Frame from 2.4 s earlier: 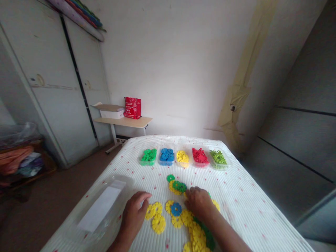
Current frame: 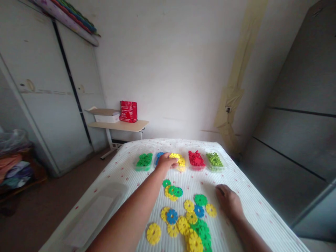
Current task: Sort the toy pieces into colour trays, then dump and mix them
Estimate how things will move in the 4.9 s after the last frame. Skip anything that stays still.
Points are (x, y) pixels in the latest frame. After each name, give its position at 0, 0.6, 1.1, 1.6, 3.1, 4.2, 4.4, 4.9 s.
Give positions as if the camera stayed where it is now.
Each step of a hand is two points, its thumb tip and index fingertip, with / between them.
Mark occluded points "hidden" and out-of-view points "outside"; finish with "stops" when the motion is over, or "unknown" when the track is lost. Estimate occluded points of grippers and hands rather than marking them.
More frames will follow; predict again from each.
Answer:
stack of yellow discs: (153, 233) (153, 233) (153, 233) (153, 233) (153, 233) (167, 202) (177, 166) hidden
left hand: (173, 167)/(171, 162) (147, 205)/(150, 204) (147, 207)/(149, 207) (147, 207)/(150, 207) (150, 219)/(154, 213) (170, 205)/(169, 207) (178, 168)/(177, 165) (171, 186)/(172, 186)
right hand: (218, 190)/(215, 191) (218, 190)/(215, 192) (213, 193)/(210, 192) (191, 221)/(187, 211) (191, 168)/(192, 162) (216, 191)/(214, 195) stops

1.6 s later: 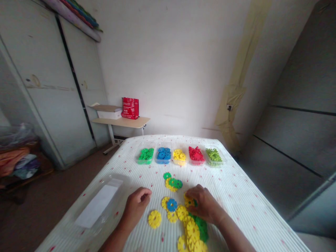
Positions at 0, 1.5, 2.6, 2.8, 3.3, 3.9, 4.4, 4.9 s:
stack of yellow discs: (154, 219) (154, 219) (168, 192) (177, 159) hidden hidden hidden hidden
stack of green discs: (199, 191) (199, 191) (199, 191) (199, 191) (199, 191) (199, 191) (199, 190) (164, 161)
left hand: (148, 195)/(151, 196) (151, 206)/(155, 201) (170, 194)/(169, 196) (178, 161)/(177, 159) (171, 178)/(172, 178) (157, 188)/(160, 187) (157, 187)/(159, 186) (153, 183)/(154, 182)
right hand: (190, 209)/(186, 201) (191, 162)/(191, 156) (214, 184)/(212, 187) (214, 183)/(212, 187) (215, 184)/(212, 186) (214, 186)/(212, 188) (201, 192)/(201, 190) (174, 167)/(174, 161)

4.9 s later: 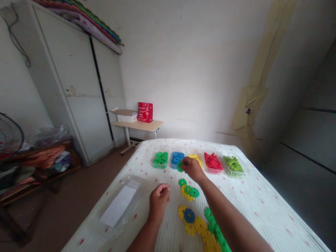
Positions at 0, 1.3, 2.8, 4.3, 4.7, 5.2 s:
yellow snowflake disc: (184, 190) (186, 190) (192, 158) hidden hidden hidden
green snowflake disc: (182, 183) (182, 183) (182, 183) (184, 181) (163, 155) hidden
left hand: (169, 189)/(170, 188) (183, 195)/(188, 186) (192, 160)/(190, 151) (181, 184)/(186, 181) (164, 156)/(163, 151) (164, 193)/(167, 190)
right hand: (191, 174)/(190, 168) (236, 196)/(233, 196) (236, 197)/(232, 196) (235, 198)/(231, 197) (234, 197)/(231, 197) (231, 216)/(225, 206)

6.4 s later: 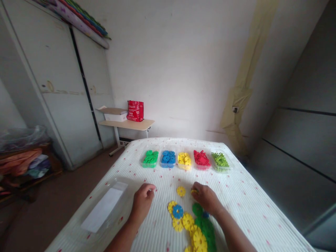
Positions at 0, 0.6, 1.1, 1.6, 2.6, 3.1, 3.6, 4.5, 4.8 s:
blue snowflake disc: (177, 211) (177, 211) (177, 211) (178, 211) (188, 204) (205, 207) (205, 213) (176, 165) hidden
blue snowflake disc: (205, 213) (205, 213) (205, 213) (205, 213) (205, 213) (206, 212) (206, 215) (177, 166) hidden
yellow snowflake disc: (194, 191) (182, 190) hidden hidden hidden hidden hidden hidden hidden
left hand: (151, 191)/(155, 189) (151, 191)/(156, 189) (154, 194)/(160, 192) (178, 217)/(183, 204) (186, 206)/(194, 205) (203, 210)/(211, 212) (203, 218)/(209, 219) (177, 162)/(176, 160) (169, 158)/(167, 152)
right hand: (195, 193)/(192, 193) (184, 195)/(179, 187) (194, 163)/(192, 160) (225, 189)/(222, 191) stops

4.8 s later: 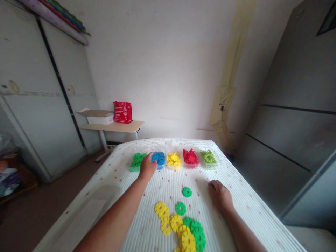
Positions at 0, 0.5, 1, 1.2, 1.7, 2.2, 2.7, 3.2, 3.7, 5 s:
green snowflake disc: (187, 192) (187, 192) (190, 192) (192, 192) (188, 196) (181, 204) (183, 205) (144, 157) hidden hidden
green snowflake disc: (181, 209) (181, 209) (181, 209) (181, 209) (181, 209) (178, 209) (179, 210) (139, 158) hidden hidden
small bunch of yellow discs: (162, 210) (162, 210) (162, 210) (162, 210) (162, 210) (162, 210) (162, 210) (162, 210) (162, 210) (161, 197)
small blue snowflake disc: hidden hidden hidden (186, 192) (178, 191) stops
left hand: (158, 159)/(156, 153) (148, 197)/(154, 195) (148, 197)/(153, 195) (148, 197)/(153, 195) (148, 197)/(153, 194) (147, 197)/(153, 195) (147, 196)/(152, 193) (136, 191)/(140, 190) (151, 201)/(155, 195) (167, 194)/(166, 193)
right hand: (211, 186)/(209, 188) (198, 187)/(196, 185) (191, 195)/(189, 190) (193, 196)/(191, 190) (187, 201)/(187, 199) (185, 212)/(175, 204) (186, 210)/(182, 208) (159, 184)/(156, 175) (190, 177)/(189, 176) (205, 183)/(202, 184)

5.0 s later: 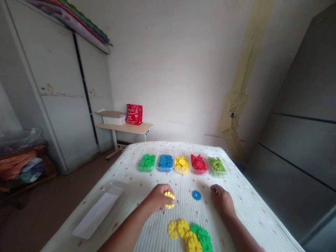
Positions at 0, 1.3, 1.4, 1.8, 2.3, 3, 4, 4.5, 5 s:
pile of yellow discs: (191, 241) (185, 199) (183, 197) (177, 197) (180, 194) (180, 192) (177, 195) stops
pile of green discs: (203, 238) (203, 238) (203, 238) (203, 238) (203, 238) (203, 238) (203, 238) (203, 238) (188, 208)
left hand: (174, 197)/(173, 196) (181, 202)/(180, 183) (174, 194)/(176, 181) (164, 198)/(166, 188) (182, 198)/(180, 188) (177, 199)/(180, 200) (164, 192)/(166, 191) (161, 195)/(164, 194) (161, 195)/(164, 195)
right hand: (213, 191)/(210, 192) (185, 208)/(190, 186) (182, 204)/(185, 182) (194, 188)/(192, 189) (194, 190)/(192, 194) (194, 191)/(192, 195) (196, 191)/(192, 188) (190, 192)/(189, 191) (189, 214)/(189, 204)

